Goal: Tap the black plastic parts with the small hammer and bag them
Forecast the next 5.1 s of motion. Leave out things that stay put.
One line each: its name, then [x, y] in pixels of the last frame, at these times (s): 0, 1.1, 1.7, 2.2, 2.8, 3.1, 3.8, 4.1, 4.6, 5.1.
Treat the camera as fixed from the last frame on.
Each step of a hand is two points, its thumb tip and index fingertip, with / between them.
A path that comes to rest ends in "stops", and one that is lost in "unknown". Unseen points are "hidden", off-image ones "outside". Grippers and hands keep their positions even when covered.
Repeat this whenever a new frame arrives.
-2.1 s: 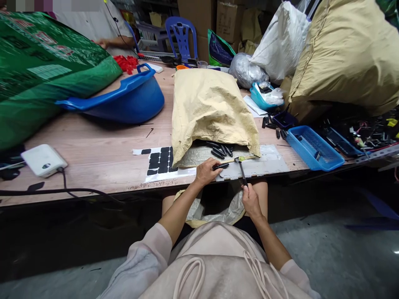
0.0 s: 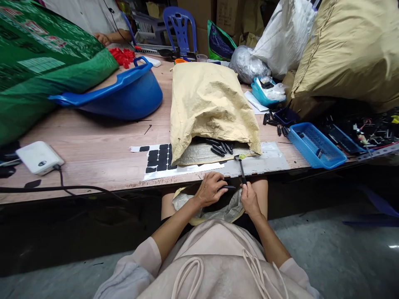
small hammer with yellow tip: [243, 172] [242, 172] [237, 175] [234, 176] [245, 173] [246, 173] [244, 172] stops
left hand: [226, 189]/[227, 186] [222, 167]/[222, 163] [221, 166]/[221, 163] [221, 167]/[222, 163] [220, 167]/[221, 164] [222, 166]/[221, 164] [225, 191]/[226, 184] [214, 153]/[218, 146] [218, 160]/[219, 157] [219, 165]/[221, 161]

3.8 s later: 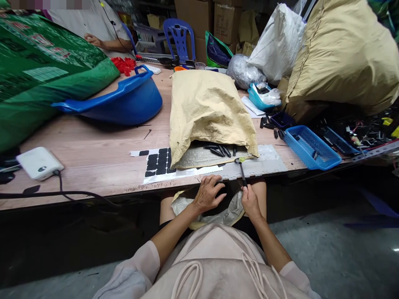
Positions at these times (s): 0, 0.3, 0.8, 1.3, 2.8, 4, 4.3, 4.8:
small hammer with yellow tip: [243, 174] [243, 174] [243, 175] [240, 174] [236, 174] [237, 179] [233, 178] [232, 180]
left hand: [224, 193]/[225, 187] [213, 155]/[217, 149] [216, 163]/[218, 160] [218, 168]/[220, 163] stops
right hand: [244, 188]/[241, 189] [244, 187]/[241, 190] [244, 187]/[241, 189] [243, 186]/[238, 187] [238, 186]/[235, 183] [239, 191]/[233, 191] [236, 190]/[232, 189] [236, 191]/[234, 188]

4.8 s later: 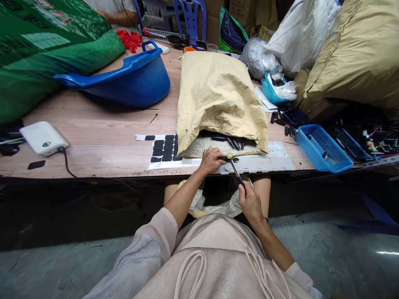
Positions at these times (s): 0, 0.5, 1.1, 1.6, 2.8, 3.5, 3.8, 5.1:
small hammer with yellow tip: [237, 174] [244, 169] [247, 175] [248, 180] [246, 181] [247, 181] [248, 179] [241, 181]
right hand: [241, 184]/[238, 181] [246, 183]/[242, 180] [246, 184]/[241, 188] [248, 185]/[241, 188] [247, 186]/[240, 190] [247, 185]/[241, 190] [245, 186]/[241, 189] [242, 193]/[240, 188]

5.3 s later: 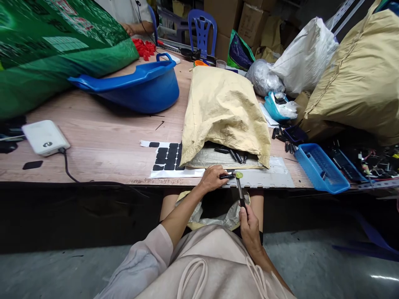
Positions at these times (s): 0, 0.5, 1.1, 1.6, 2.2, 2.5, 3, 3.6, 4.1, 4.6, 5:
left hand: [227, 179]/[228, 177] [227, 179]/[225, 179] [220, 212]/[223, 206] [220, 154]/[221, 150] [229, 173]/[227, 170] [228, 178]/[227, 173] [227, 177]/[227, 174] [228, 176]/[228, 174] [226, 167]/[226, 174] [224, 165]/[224, 175] [225, 166]/[223, 176]
right hand: [241, 209]/[237, 205] [248, 202]/[239, 204] [247, 202]/[238, 203] [247, 202]/[237, 203] [246, 202]/[236, 203] [244, 202]/[236, 202] [242, 206]/[239, 201] [241, 204]/[238, 198] [244, 200]/[238, 199] stops

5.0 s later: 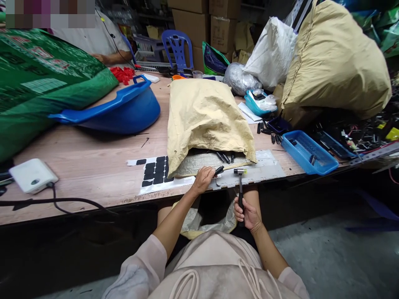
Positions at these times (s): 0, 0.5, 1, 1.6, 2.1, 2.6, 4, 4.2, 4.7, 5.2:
small hammer with yellow tip: [241, 192] [240, 192] [241, 192] [240, 192] [241, 192] [234, 190] [231, 198] [234, 193] [242, 195] [243, 195]
black plastic part: [218, 171] [220, 175] [221, 177] [217, 178] stops
left hand: [214, 168]/[215, 179] [216, 174]/[214, 183] [218, 175]/[219, 180] [213, 177]/[214, 179] [211, 176]/[212, 178] [213, 176]/[214, 177] [214, 179]/[216, 180] [214, 179]/[217, 180] [212, 176]/[214, 180] [212, 175]/[213, 178]
right hand: [242, 199]/[235, 201] [242, 199]/[235, 201] [241, 199]/[235, 201] [241, 198]/[235, 201] [242, 199]/[235, 201] [234, 202]/[233, 191] [232, 209]/[230, 196] [235, 207]/[234, 193] [241, 199]/[237, 195] [245, 202]/[237, 200]

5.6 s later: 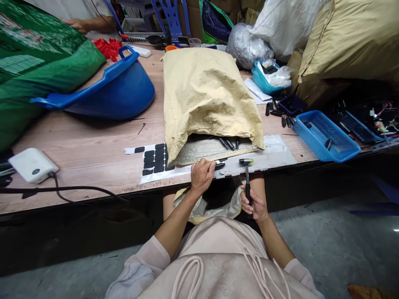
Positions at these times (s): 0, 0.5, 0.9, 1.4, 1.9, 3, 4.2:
black plastic part: [219, 166] [225, 191] hidden hidden hidden hidden hidden
black plastic part: hidden hidden hidden [222, 144] [217, 148] [223, 162] [222, 159]
left hand: [215, 164]/[216, 166] [222, 191]/[224, 187] [225, 202]/[228, 198] [229, 145]/[223, 141] [218, 152]/[216, 147] [224, 166]/[224, 163] [217, 158]/[217, 167]
right hand: [250, 190]/[241, 187] [249, 190]/[241, 187] [249, 189]/[240, 187] [248, 189]/[239, 187] [247, 189]/[238, 186] [241, 190]/[239, 182] [255, 188]/[243, 181]

